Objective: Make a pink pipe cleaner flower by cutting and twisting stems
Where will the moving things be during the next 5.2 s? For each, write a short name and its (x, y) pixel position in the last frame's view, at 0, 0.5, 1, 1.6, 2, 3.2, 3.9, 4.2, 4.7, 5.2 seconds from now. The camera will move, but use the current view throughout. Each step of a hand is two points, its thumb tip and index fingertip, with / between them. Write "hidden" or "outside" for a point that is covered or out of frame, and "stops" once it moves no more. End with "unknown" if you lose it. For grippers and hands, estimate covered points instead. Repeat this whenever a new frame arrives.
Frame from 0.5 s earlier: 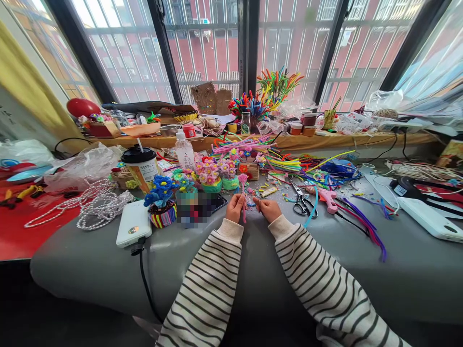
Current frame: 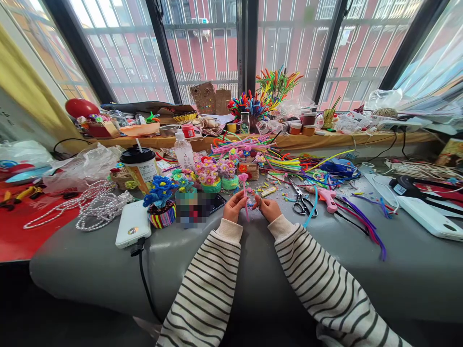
pink pipe cleaner flower: (245, 191) (237, 202) (251, 215) (255, 213) (247, 200) stops
left hand: (247, 199)/(246, 192) (247, 201)/(248, 198) (256, 208)/(260, 205) (259, 210)/(259, 210) (247, 199)/(245, 198) (245, 198)/(242, 198) (247, 200)/(247, 203) stops
right hand: (256, 197)/(252, 210) (258, 195)/(253, 202) (258, 196)/(264, 205) (263, 193)/(263, 197) (255, 200)/(251, 214) (246, 210)/(251, 221) stops

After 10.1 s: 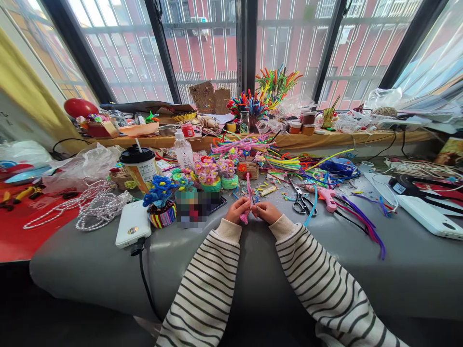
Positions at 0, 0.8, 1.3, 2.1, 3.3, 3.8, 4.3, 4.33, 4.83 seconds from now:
pink pipe cleaner flower: (247, 204) (248, 205) (250, 206) (251, 206) (251, 207) (251, 206) (260, 206) (260, 206) (255, 201)
left hand: (251, 202)/(249, 205) (251, 203)/(250, 206) (251, 205)/(251, 206) (252, 205)/(251, 207) (252, 204)/(251, 207) (252, 204)/(250, 207) (257, 211)/(257, 208) (257, 211)/(257, 208) (255, 207)/(253, 204)

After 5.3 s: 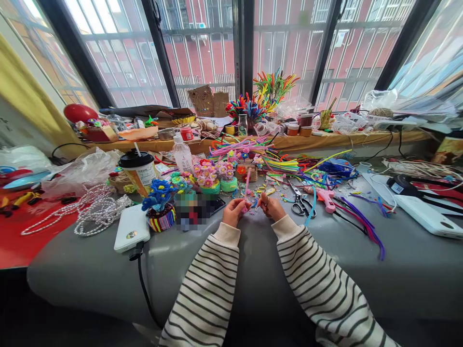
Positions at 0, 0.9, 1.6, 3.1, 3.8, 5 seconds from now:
left hand: (245, 202)/(245, 201) (245, 204)/(244, 202) (245, 204)/(246, 203) (246, 205)/(246, 209) stops
right hand: (260, 195)/(256, 209) (251, 212)/(250, 224) (248, 212)/(252, 223) (247, 213)/(252, 225) (247, 213)/(254, 223) (248, 210)/(255, 222)

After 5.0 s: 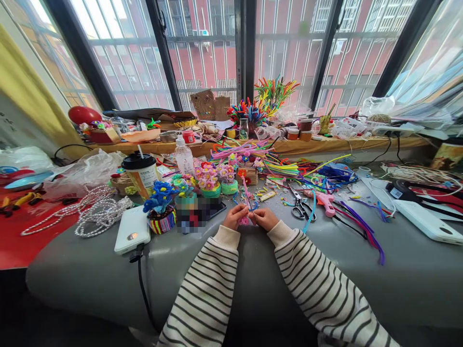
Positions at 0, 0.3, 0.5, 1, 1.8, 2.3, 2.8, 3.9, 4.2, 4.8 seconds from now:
right hand: (248, 213)/(255, 225) (249, 212)/(256, 224) (251, 211)/(256, 224) (251, 211)/(258, 223) (253, 209)/(259, 222) (255, 207)/(261, 219) (256, 205)/(255, 220) (250, 212)/(254, 224) stops

